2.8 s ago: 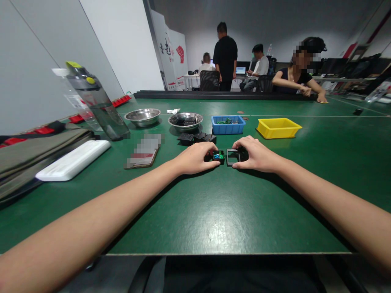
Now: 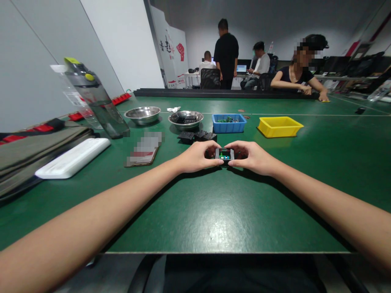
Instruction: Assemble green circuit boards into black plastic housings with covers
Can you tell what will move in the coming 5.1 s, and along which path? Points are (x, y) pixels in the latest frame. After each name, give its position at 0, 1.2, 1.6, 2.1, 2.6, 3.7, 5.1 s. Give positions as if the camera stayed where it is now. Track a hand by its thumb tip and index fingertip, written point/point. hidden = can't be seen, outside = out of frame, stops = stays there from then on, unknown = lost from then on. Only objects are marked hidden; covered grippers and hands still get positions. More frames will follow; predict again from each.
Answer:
black rectangular plastic frame: (224, 154) (225, 155) (224, 155) (224, 156) (223, 155) (225, 155) (229, 145)
right hand: (228, 165)/(223, 152) (228, 165)/(222, 152) (228, 165)/(222, 151) (228, 166)/(222, 152) (228, 167)/(222, 153) (229, 168)/(223, 157) (230, 154)/(232, 144)

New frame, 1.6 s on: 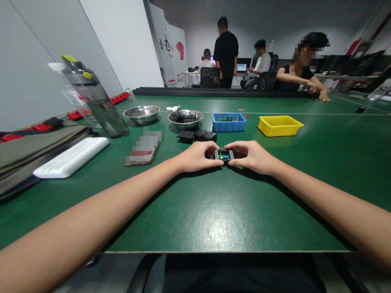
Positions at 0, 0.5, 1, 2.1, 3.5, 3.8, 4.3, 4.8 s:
black rectangular plastic frame: (224, 155) (224, 155) (223, 154) (225, 154) (229, 144) (234, 147) (234, 148) (237, 147)
right hand: (228, 164)/(221, 151) (228, 165)/(222, 151) (228, 166)/(221, 153) (229, 167)/(223, 157) (230, 153)/(232, 143) (233, 153)/(235, 144) (236, 154)/(235, 144) (239, 153)/(238, 142)

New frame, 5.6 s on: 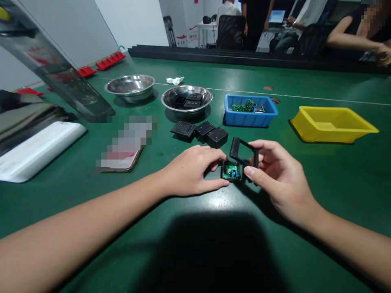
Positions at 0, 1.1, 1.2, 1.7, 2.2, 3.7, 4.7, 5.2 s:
black housing with green circuit board: (231, 171) (225, 167) (225, 168) (225, 165) (226, 163) (224, 165) (224, 167) (220, 156)
black rectangular plastic frame: (244, 153) (259, 143) (260, 144) (263, 141) (266, 140) (249, 158) (244, 166) (244, 166)
left hand: (229, 183)/(224, 168) (223, 180)/(222, 165) (223, 181)/(221, 165) (222, 175)/(223, 161) (223, 173)/(223, 159) (220, 174)/(222, 161) (222, 175)/(222, 162) (219, 165)/(216, 153)
right hand: (244, 169)/(249, 147) (260, 157)/(262, 140) (260, 157)/(262, 142) (266, 151)/(263, 143) (271, 148)/(267, 143) (250, 170)/(252, 153) (261, 154)/(261, 144) (265, 150)/(263, 145)

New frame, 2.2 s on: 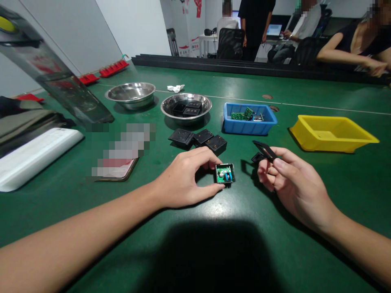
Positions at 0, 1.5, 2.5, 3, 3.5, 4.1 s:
black housing with green circuit board: (225, 173) (223, 176) (223, 177) (219, 166) (223, 173) hidden
black rectangular plastic frame: (266, 152) (249, 169) (244, 177) stops
black square plastic cover: (257, 158) (257, 158) (260, 159) (260, 159) (252, 190) (242, 190)
left hand: (222, 185)/(222, 170) (219, 185)/(221, 171) (221, 186)/(221, 172) (218, 175)/(215, 162) (238, 201)/(236, 172) (239, 205)/(239, 179)
right hand: (271, 159)/(267, 153) (250, 181)/(252, 163) (262, 164)/(261, 154) (265, 160)/(263, 154) (257, 173)/(260, 192) (247, 202)/(243, 179)

